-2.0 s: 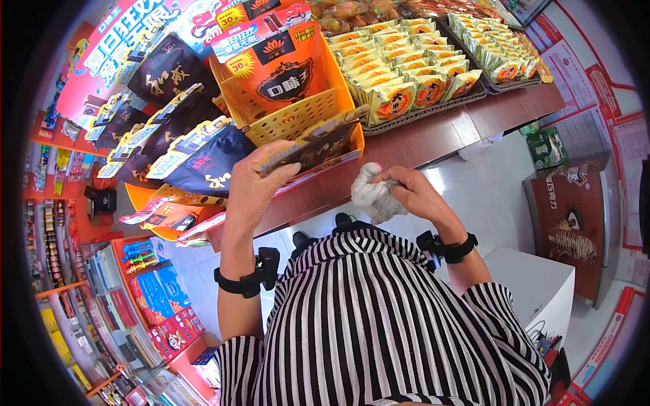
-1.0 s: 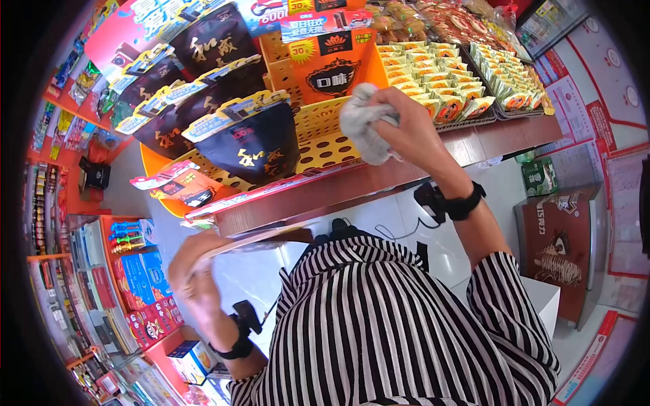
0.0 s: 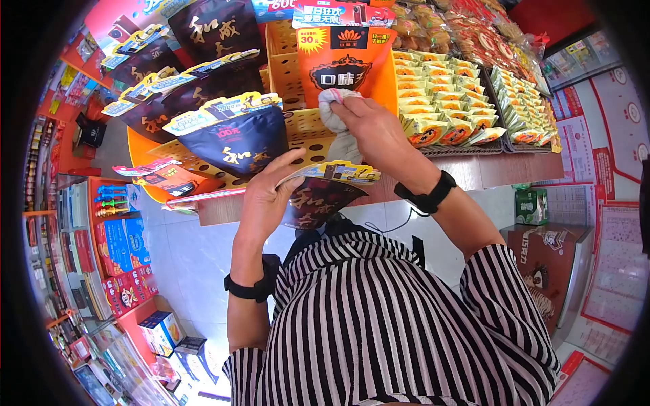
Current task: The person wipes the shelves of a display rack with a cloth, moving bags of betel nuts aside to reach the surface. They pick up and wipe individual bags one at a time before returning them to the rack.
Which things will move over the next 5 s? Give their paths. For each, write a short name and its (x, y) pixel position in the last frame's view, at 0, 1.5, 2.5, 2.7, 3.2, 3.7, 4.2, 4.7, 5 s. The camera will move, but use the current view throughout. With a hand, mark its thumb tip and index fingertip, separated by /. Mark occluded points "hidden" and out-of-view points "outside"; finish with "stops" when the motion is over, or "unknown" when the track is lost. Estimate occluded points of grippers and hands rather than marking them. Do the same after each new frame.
white cleaning cloth: (335, 114) (321, 136) (328, 158) (335, 159) (334, 163) (302, 167) (296, 172) (303, 172) (304, 175)
dark purple betel nut bag: (323, 195) (315, 210) (308, 213) (306, 213) (307, 215) (303, 217) stops
left hand: (302, 179)/(304, 167) (296, 202)/(297, 195) (288, 208)/(289, 205) (288, 210)/(290, 206) (286, 214)/(288, 210) stops
right hand: (351, 125)/(338, 106) (339, 151)/(323, 140) (325, 155)/(330, 154) (327, 160)/(331, 158) (336, 165)/(335, 162) (327, 168)/(308, 171) (311, 171)/(290, 179) (307, 168)/(288, 171) (311, 170)/(293, 177)

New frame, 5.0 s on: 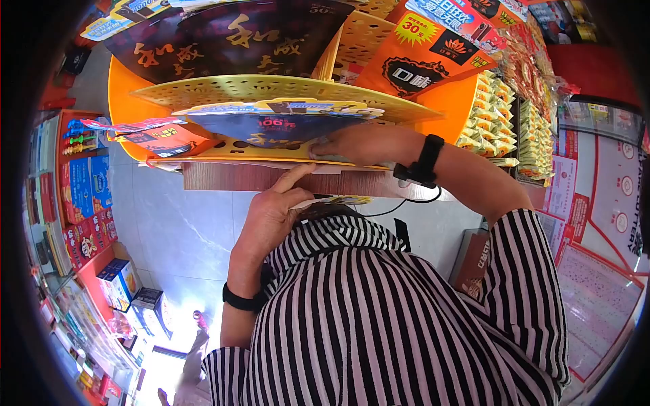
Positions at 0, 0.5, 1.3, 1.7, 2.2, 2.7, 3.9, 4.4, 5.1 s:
white cleaning cloth: (327, 154) (342, 156) (352, 150) (346, 146) (343, 149) (358, 147) (367, 150) (386, 156) (342, 149)
dark purple betel nut bag: (329, 207) (332, 207) (328, 209) (327, 207) (330, 206) (329, 207) (332, 200) (340, 196) (332, 204)
right hand: (337, 151)/(312, 153) (348, 148)/(321, 150) (355, 151)/(343, 148) (341, 132)/(329, 120) (339, 135)/(320, 120) (366, 140)/(356, 125) (378, 148)/(354, 139) (379, 150)/(362, 146) (339, 143)/(329, 134)

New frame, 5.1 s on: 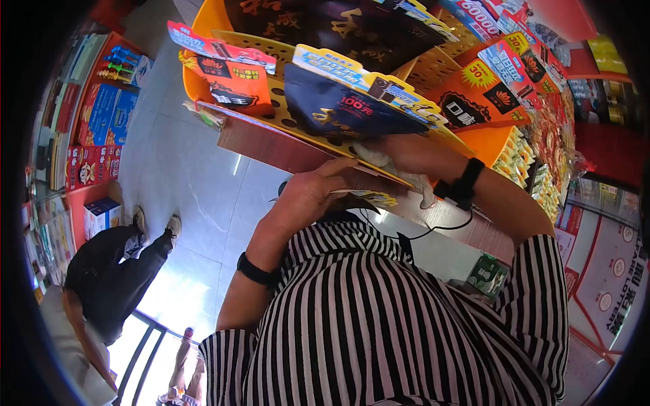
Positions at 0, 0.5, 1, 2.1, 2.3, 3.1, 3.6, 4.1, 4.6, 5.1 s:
white cleaning cloth: (376, 157) (383, 157) (391, 155) (372, 155) (372, 153) (351, 147) (389, 168) (372, 155) (384, 156) (405, 159)
right hand: (376, 151)/(369, 140) (387, 155)/(376, 148) (401, 156)/(393, 148) (392, 168)/(374, 160) (389, 167)/(374, 160) (372, 163)/(342, 150) (392, 166)/(378, 161) (378, 151)/(369, 143) (390, 145)/(385, 134) (419, 173)/(416, 161)

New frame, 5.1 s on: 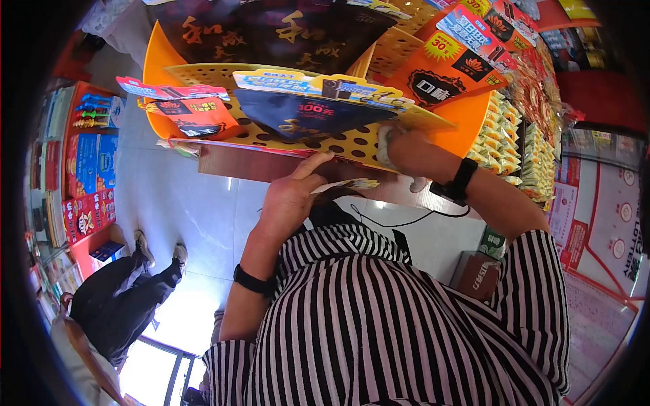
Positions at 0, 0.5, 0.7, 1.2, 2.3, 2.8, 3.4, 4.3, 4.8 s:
white cleaning cloth: (385, 146) (361, 144) (386, 147) (384, 151) (388, 163) (414, 177) (391, 151) (402, 168) (409, 179)
right hand: (402, 157)/(396, 145) (382, 146)/(371, 136) (398, 147)/(389, 137) (390, 152)/(381, 147) (373, 162)/(357, 161) (393, 154)/(389, 151) (408, 167)/(412, 162) (403, 161)/(385, 159) (394, 168)/(375, 168)

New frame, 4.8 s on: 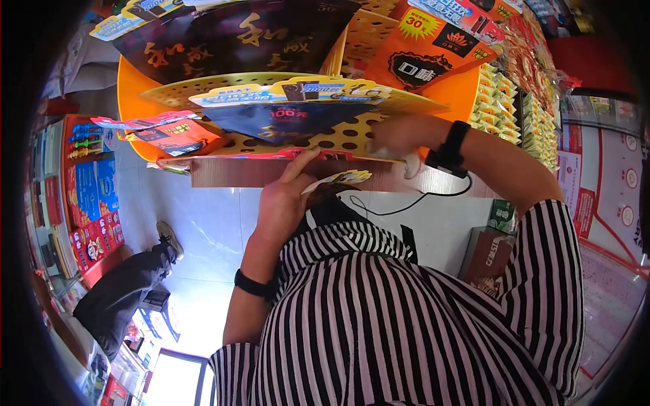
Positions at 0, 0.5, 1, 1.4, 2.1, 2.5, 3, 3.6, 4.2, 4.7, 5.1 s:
white cleaning cloth: (404, 161) (422, 163) (452, 227) (419, 237) (444, 221) (445, 215) (444, 210) (443, 206) (445, 207) (444, 203) (444, 201)
dark purple betel nut bag: (333, 186) (333, 182) (343, 189) (424, 232) (503, 152) (461, 137) (471, 153) (454, 161) (459, 147) stops
left hand: (316, 185)/(315, 184) (317, 181)/(319, 179) (321, 186)/(321, 182) (399, 212)/(405, 201) (487, 103)/(478, 75) (446, 105)/(437, 84) (454, 116)/(458, 95) (455, 123)/(453, 114) (450, 112)/(452, 104) (450, 112)/(451, 102) (452, 115)/(455, 95)
right hand: (388, 153)/(369, 155) (416, 156)/(415, 143) (457, 222)/(447, 221) (436, 236)/(418, 229) (458, 219)/(441, 211) (458, 213)/(442, 206) (456, 207)/(440, 201) (453, 213)/(443, 204) (458, 209)/(444, 205) (454, 208)/(443, 200) (455, 205)/(443, 200)

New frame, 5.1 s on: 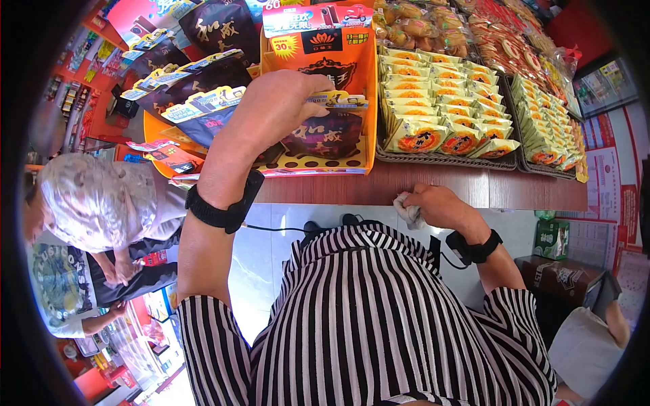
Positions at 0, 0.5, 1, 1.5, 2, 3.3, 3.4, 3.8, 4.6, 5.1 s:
dark purple betel nut bag: (325, 128) (308, 129) (308, 129) (308, 129) (308, 129) (319, 122) stops
navy blue betel nut bag: (206, 119) (206, 119) (224, 133) (225, 136) (250, 146) stops
left hand: (319, 107)/(324, 90) (248, 88)/(255, 64) (214, 116)/(211, 97) (208, 119)/(210, 114) (220, 126)/(223, 92) (304, 84)/(304, 73) (305, 86)/(304, 68) (302, 81)/(303, 66) (296, 101)/(298, 91) (298, 102)/(301, 91)

